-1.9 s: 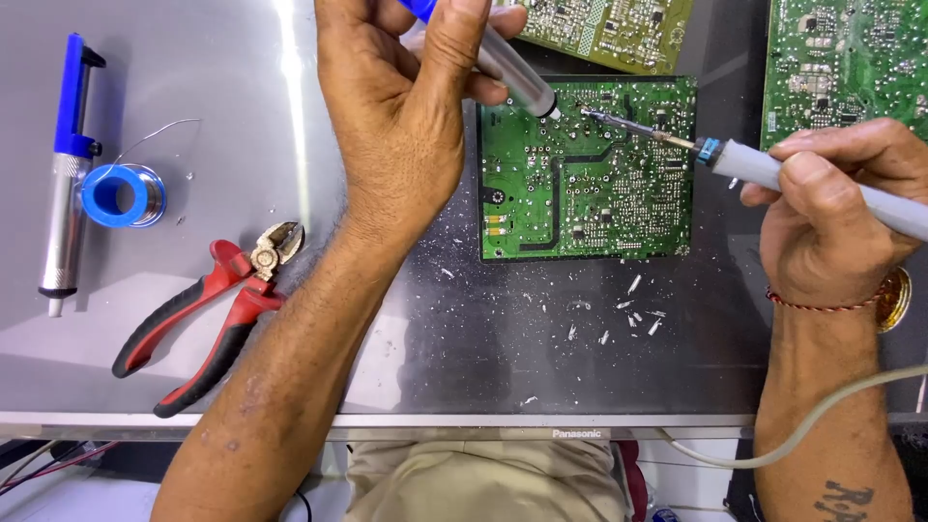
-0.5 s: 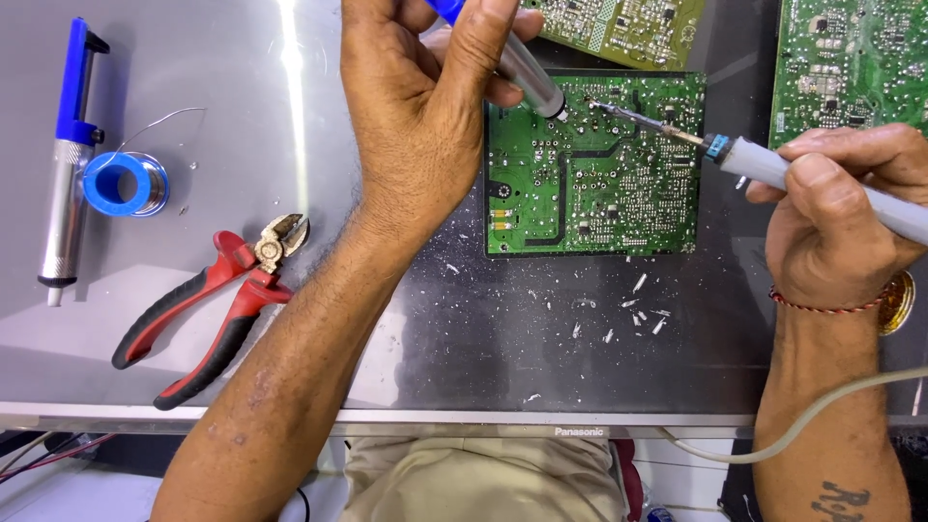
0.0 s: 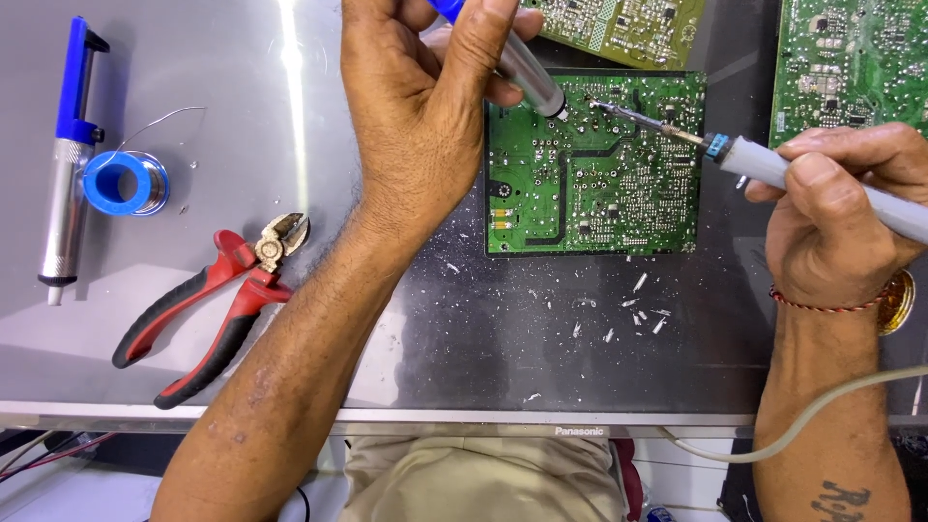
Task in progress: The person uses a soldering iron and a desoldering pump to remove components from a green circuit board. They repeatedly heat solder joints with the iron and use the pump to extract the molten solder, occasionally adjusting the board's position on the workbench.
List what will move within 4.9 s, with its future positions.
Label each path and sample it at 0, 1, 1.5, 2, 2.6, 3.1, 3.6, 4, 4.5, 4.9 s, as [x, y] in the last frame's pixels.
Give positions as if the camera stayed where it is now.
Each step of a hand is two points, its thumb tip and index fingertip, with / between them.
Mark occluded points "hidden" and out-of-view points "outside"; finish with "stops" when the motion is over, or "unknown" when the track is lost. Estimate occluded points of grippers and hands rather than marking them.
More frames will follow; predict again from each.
blue and silver desoldering pump: [497, 43] [484, 13] [524, 3] outside [517, 28] [584, 14] [543, 26] [567, 25] [569, 28] [575, 35]
right hand: [809, 163]/[804, 153] [790, 184]/[799, 173] [785, 172]/[792, 164] [792, 179]/[796, 167] [790, 185]/[799, 174] [795, 184]/[802, 172] [797, 178]/[800, 167] stops

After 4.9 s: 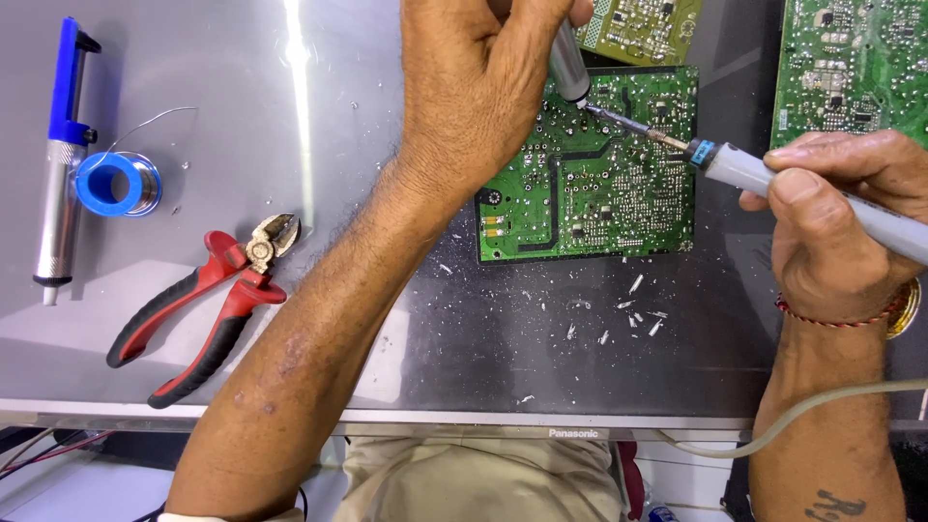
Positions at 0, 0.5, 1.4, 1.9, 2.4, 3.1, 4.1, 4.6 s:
blue and silver desoldering pump: [558, 35] [561, 39] [490, 11] [460, 28] [488, 50] [486, 47] [483, 51] [471, 23]
left hand: outside/[580, 25] outside/[578, 28] outside/[489, 13] outside outside outside outside outside

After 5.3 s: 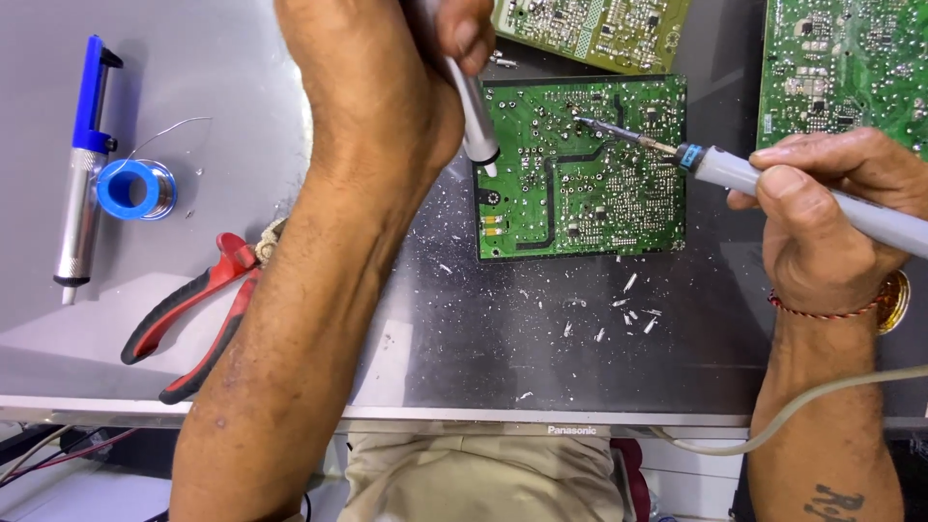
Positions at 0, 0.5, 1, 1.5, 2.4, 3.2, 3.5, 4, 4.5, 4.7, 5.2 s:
blue and silver desoldering pump: [454, 61] [504, 19] [499, 24] [525, 49] [497, 22] [486, 64] [486, 66] [488, 72] stops
left hand: outside outside outside outside/[523, 29] outside/[470, 9] [467, 4]/outside [469, 5]/outside [476, 14]/outside [479, 17]/outside [474, 14]/outside [477, 14]/outside
right hand: [779, 170]/[773, 162] [781, 174]/[782, 163] [784, 175]/[783, 160] [783, 174]/[782, 160] [800, 178]/[801, 167] [780, 175]/[781, 163] [777, 177]/[780, 168] [784, 177]/[782, 166] [783, 176]/[781, 168] [791, 181]/[790, 167] [776, 181]/[774, 171]

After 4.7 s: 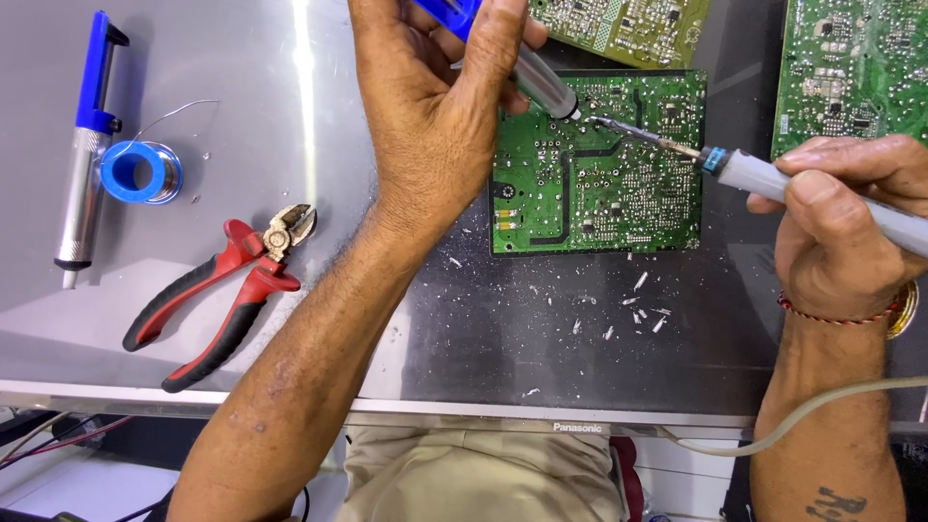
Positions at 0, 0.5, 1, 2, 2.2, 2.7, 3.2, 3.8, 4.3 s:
grey soldering iron: [758, 177] [749, 182] [748, 180] [750, 180] [748, 182] [750, 181] [754, 169] [763, 140] [749, 152]
blue and silver desoldering pump: [518, 58] [517, 63] [516, 64] [516, 63] [518, 64] [493, 52] [493, 64] [495, 57] [493, 23]
left hand: outside outside [510, 1]/outside [515, 3]/outside [514, 5]/outside outside [496, 6]/outside outside outside
right hand: [810, 182]/[809, 168] [795, 182]/[792, 172] [792, 182]/[792, 172] [794, 181]/[795, 172] [793, 183]/[793, 175] [796, 182]/[799, 173] [802, 169]/[803, 156] [814, 121]/[808, 110] [797, 143]/[795, 128]

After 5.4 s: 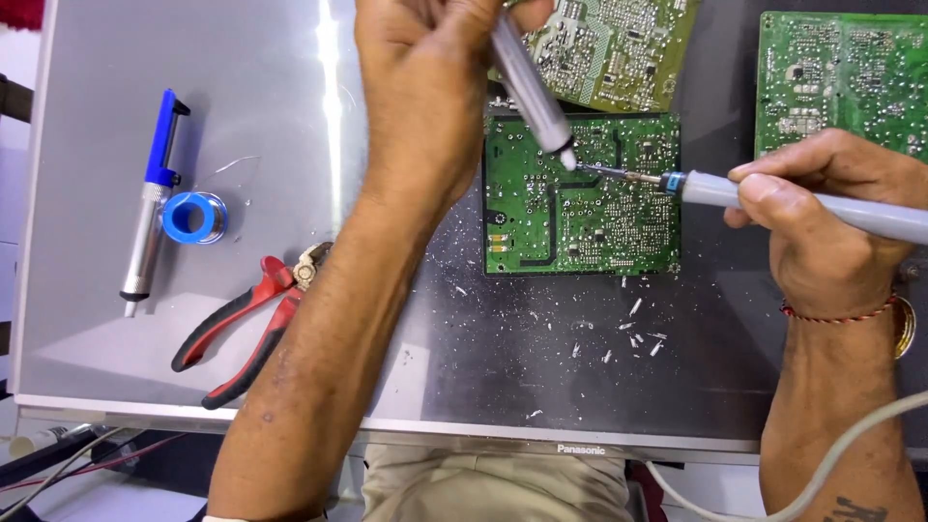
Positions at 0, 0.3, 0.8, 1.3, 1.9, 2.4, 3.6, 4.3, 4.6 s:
grey soldering iron: [722, 193] [720, 191] [728, 190] [740, 190] [751, 188] [737, 191] [736, 191] stops
blue and silver desoldering pump: [510, 55] [508, 81] [526, 110] [539, 118] [485, 85] [488, 112] hidden hidden [472, 99]
left hand: outside [496, 30]/[480, 15] [524, 70]/[520, 65] [541, 73]/[528, 52] [472, 41]/[492, 57] [472, 60]/[466, 68] unknown
right hand: [756, 179]/[747, 165] [760, 184]/[754, 164] [774, 179]/[773, 164] [792, 184]/[778, 164] [803, 182]/[790, 170] [786, 186]/[777, 171] [785, 180]/[781, 167] [775, 183]/[770, 163] [776, 186]/[773, 166]

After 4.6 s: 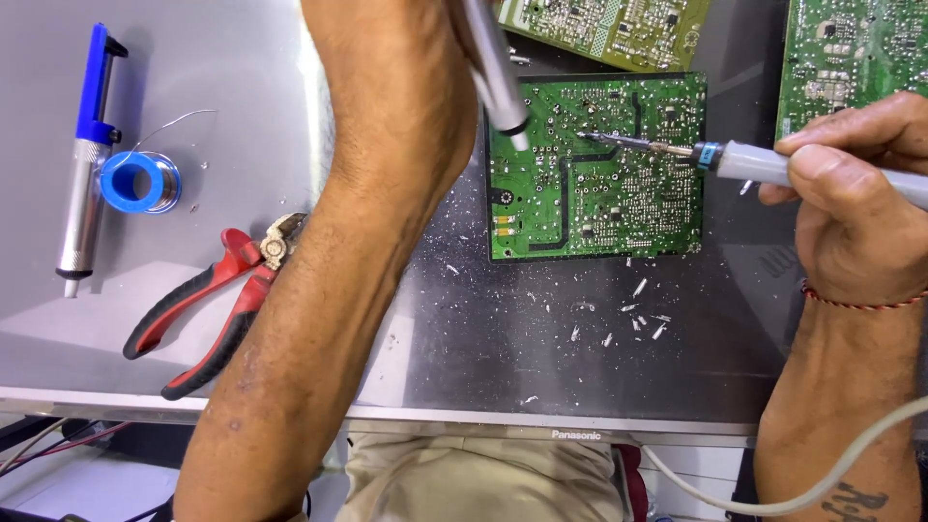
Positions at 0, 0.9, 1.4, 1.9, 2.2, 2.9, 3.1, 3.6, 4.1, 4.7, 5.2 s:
grey soldering iron: [754, 164] [762, 163] [764, 162] [771, 161] [768, 159] [792, 158] [803, 158] [809, 163] [804, 159] [753, 158] [758, 163]
blue and silver desoldering pump: [483, 38] [555, 77] [562, 81] [517, 58] [484, 41] [475, 51] [486, 49] [493, 50] [486, 52] [473, 57] [477, 57]
left hand: outside [573, 6]/[553, 5] [583, 19]/outside unknown
right hand: [809, 159]/[805, 136] [823, 160]/[808, 139] [825, 158]/[813, 135] [835, 155]/[820, 133] [826, 154]/[814, 133] [853, 154]/[840, 140] [868, 154]/[854, 139] [875, 155]/[859, 137] [872, 150]/[858, 134] [806, 156]/[798, 139] [809, 157]/[802, 142]

